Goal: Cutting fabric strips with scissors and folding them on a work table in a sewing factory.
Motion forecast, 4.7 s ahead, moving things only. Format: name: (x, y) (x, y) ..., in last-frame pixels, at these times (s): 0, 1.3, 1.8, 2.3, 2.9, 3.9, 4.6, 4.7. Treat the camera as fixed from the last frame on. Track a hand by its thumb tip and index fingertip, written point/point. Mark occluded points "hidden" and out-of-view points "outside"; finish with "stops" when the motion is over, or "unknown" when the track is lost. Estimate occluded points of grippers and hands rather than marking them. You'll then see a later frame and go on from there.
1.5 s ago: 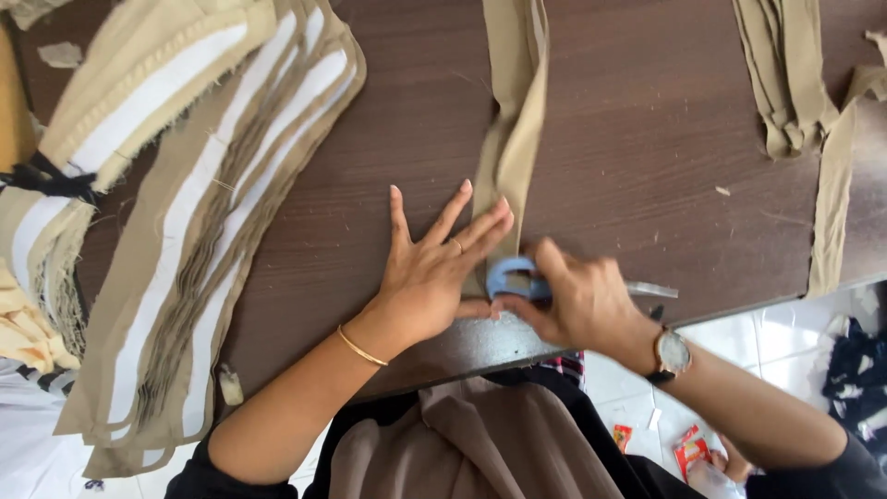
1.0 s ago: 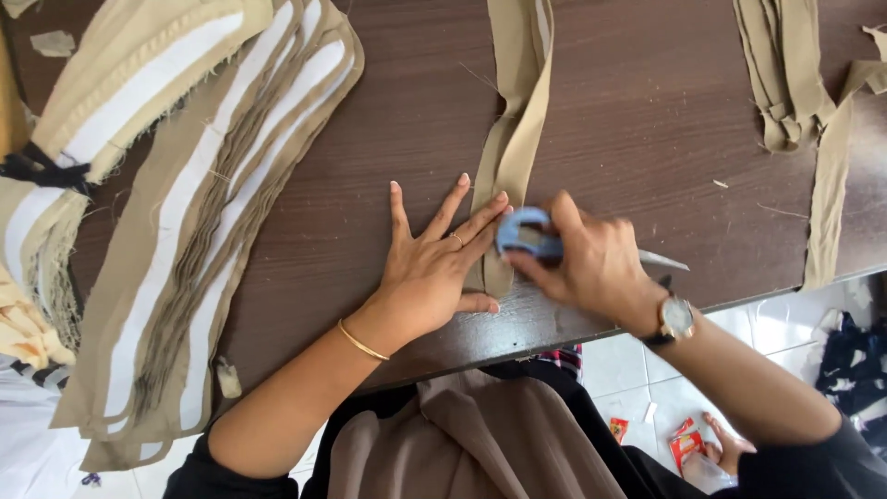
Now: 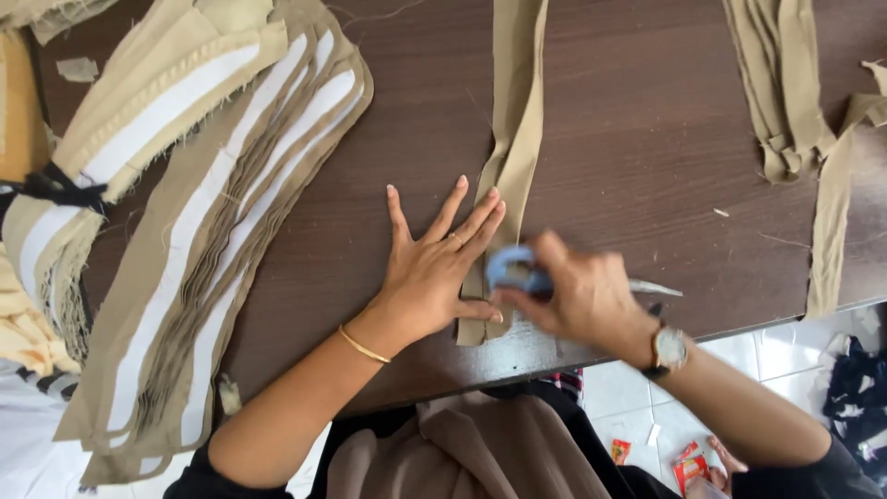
blue-handled scissors: (554, 280) (554, 270) (579, 220) (570, 308) (563, 335) (574, 349) (575, 356) (588, 331)
long folded khaki fabric strip: (516, 152) (517, 157) (514, 156) (511, 151) (515, 161) (512, 165) stops
left hand: (499, 320)/(504, 203) (501, 340)/(508, 199) (505, 341)/(502, 196) (499, 340)/(500, 200) (511, 243)/(502, 170) (518, 237)/(513, 156) (516, 214)/(523, 145) (517, 218)/(523, 146)
right hand: (504, 288)/(543, 252) (505, 286)/(538, 247) (515, 226)/(564, 208) (499, 347)/(501, 252) (501, 377)/(504, 271) (501, 385)/(501, 288) (507, 404)/(499, 294) (528, 374)/(518, 284)

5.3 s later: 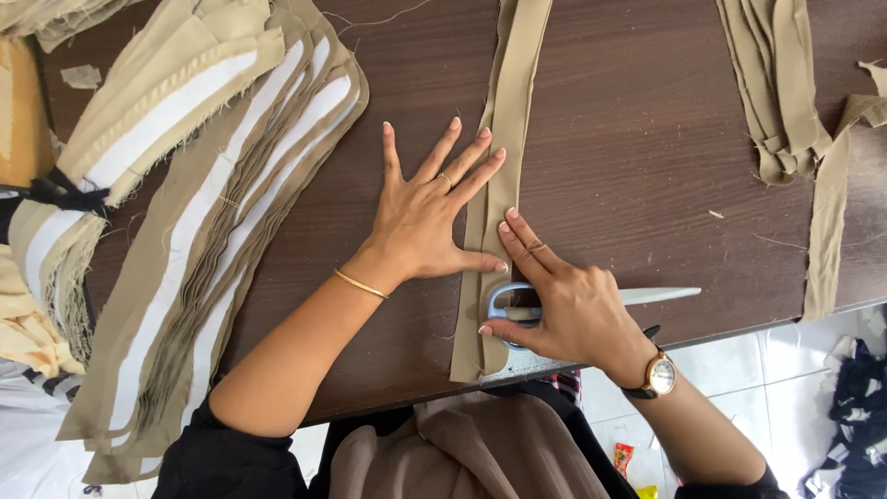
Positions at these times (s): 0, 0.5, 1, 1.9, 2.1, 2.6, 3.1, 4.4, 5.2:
blue-handled scissors: (565, 306) (566, 306) (561, 239) (550, 279) (550, 282) (568, 201) (571, 191) stops
long folded khaki fabric strip: (499, 177) (505, 172) (506, 171) (506, 178) (506, 174) (509, 184) (509, 180) (503, 185) (495, 198)
left hand: (507, 269)/(505, 151) (507, 274)/(512, 194) (504, 314)/(511, 185) (501, 326)/(507, 181) (501, 332)/(508, 185) (501, 331)/(501, 187) (498, 337)/(502, 190) (506, 336)/(492, 192) (495, 143)/(480, 138)
right hand: (483, 329)/(504, 224) (478, 330)/(506, 223) (515, 262)/(540, 221) (505, 296)/(532, 262) (505, 298)/(534, 267) (515, 208)/(558, 179) (516, 205)/(561, 172) (507, 195)/(525, 117) (512, 194)/(523, 107)

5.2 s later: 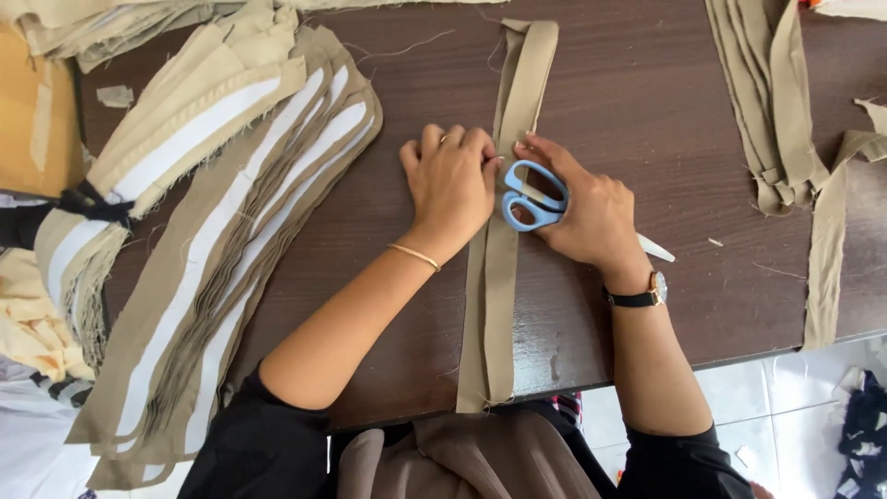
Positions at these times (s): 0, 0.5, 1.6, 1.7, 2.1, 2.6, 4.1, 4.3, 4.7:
blue-handled scissors: (568, 211) (564, 211) (565, 217) (565, 220) (567, 221) (559, 221) (559, 204) (554, 240) (551, 239)
left hand: (500, 167)/(485, 162) (503, 155)/(492, 144) (496, 180)/(522, 162) (493, 213)/(521, 160) (517, 283)/(515, 159) (519, 267)/(516, 170) (504, 272)/(512, 180) stops
right hand: (514, 216)/(527, 135) (514, 213)/(524, 143) (519, 221)/(535, 144) (519, 223)/(531, 144) (517, 219)/(533, 146) (521, 221)/(535, 166) (511, 219)/(544, 191) (503, 253)/(534, 227) (507, 250)/(537, 220)

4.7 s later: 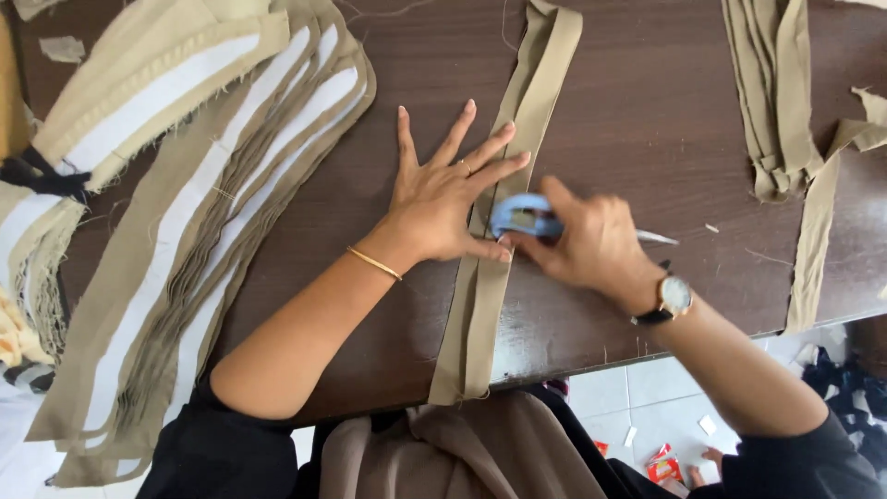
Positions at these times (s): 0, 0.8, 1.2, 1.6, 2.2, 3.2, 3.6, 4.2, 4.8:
blue-handled scissors: (557, 225) (564, 214) (575, 213) (571, 224) (585, 115) (647, 96) (661, 82) (595, 125) (561, 275)
long folded khaki fabric strip: (499, 205) (504, 208) (505, 213) (504, 213) (497, 246) (512, 227) (518, 225) (499, 223) (502, 220)
left hand: (506, 263)/(525, 161) (512, 272)/(531, 163) (511, 272)/(533, 158) (513, 271)/(533, 159) (518, 265)/(517, 199) (549, 112)/(519, 67) (568, 113)/(536, 59) (527, 104)/(533, 97) (527, 102)/(522, 88)
right hand: (511, 235)/(544, 205) (518, 217)/(557, 186) (523, 213)/(564, 186) (524, 224)/(560, 196) (537, 132)/(579, 97) (592, 100)/(622, 70) (598, 83)/(644, 58) (561, 138)/(579, 104) (546, 292)/(515, 198)

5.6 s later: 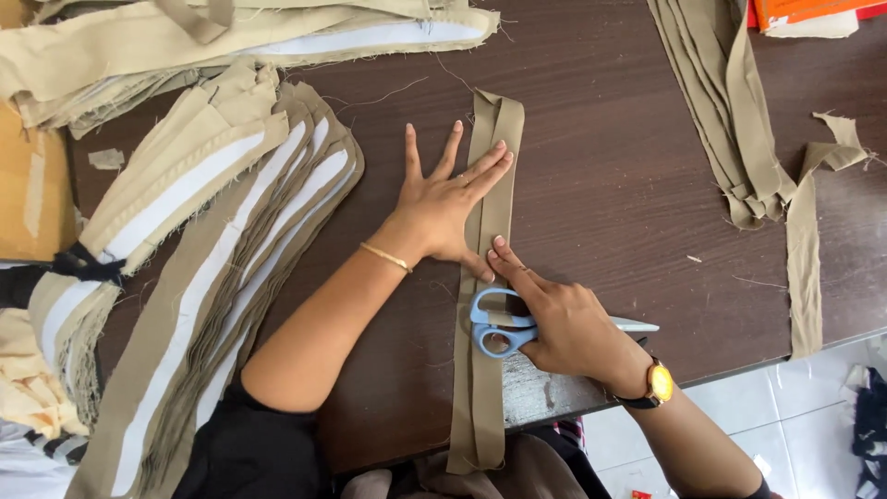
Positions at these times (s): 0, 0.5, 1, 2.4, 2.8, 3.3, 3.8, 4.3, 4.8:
blue-handled scissors: (541, 323) (558, 200) (546, 202) (562, 195) (545, 346) stops
long folded khaki fabric strip: (485, 280) (477, 276) (477, 276) (481, 288) (478, 313) (480, 309) (478, 306) (476, 306) (485, 293)
left hand: (494, 281)/(507, 159) (486, 290)/(502, 159) (486, 296)/(501, 164) (488, 305)/(498, 172) (479, 315)/(491, 210) (506, 242)/(504, 186) (509, 243)/(516, 162) (502, 166)/(479, 167) (536, 164)/(518, 154)
right hand: (522, 343)/(493, 262) (511, 219)/(542, 187) (505, 217)/(538, 191) (510, 210)/(549, 184) (508, 379)/(493, 295) (507, 379)/(492, 296) (502, 378)/(493, 290) (506, 379)/(494, 289) (509, 378)/(494, 288)

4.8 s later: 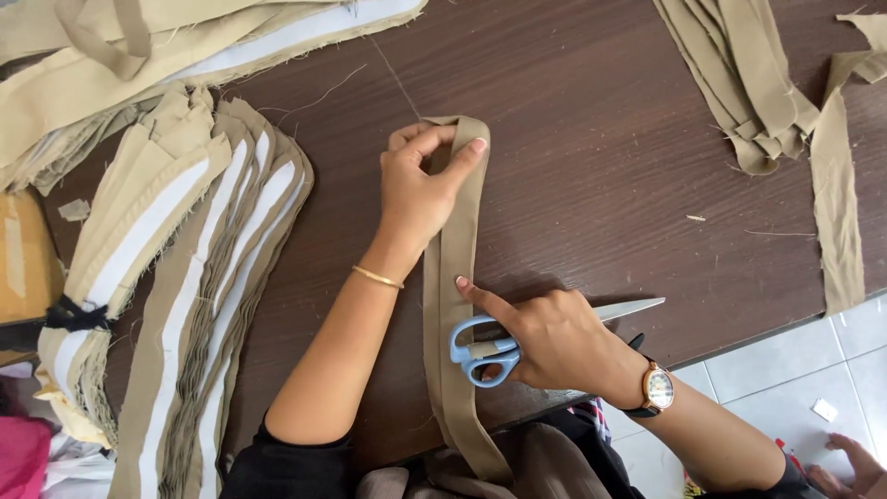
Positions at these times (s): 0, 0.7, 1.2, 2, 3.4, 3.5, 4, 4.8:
blue-handled scissors: (529, 338) (529, 339) (530, 340) (565, 148) (553, 164) (551, 162) (530, 161) (499, 315)
long folded khaki fabric strip: (450, 294) (450, 301) (450, 299) (450, 319) (461, 329) (463, 328) (448, 289) (441, 286)
left hand: (484, 147)/(467, 136) (470, 151)/(470, 141) (470, 140)/(473, 139) (468, 185)/(471, 181) (470, 210)/(477, 211) (469, 210)/(482, 211) (453, 154)/(432, 117) (443, 129)/(448, 117)
right hand: (489, 379)/(465, 285) (489, 380)/(466, 283) (492, 381)/(467, 283) (526, 184)/(530, 135) (491, 207)/(536, 157) (490, 194)/(523, 154) (493, 186)/(503, 154) (503, 330)/(443, 253)

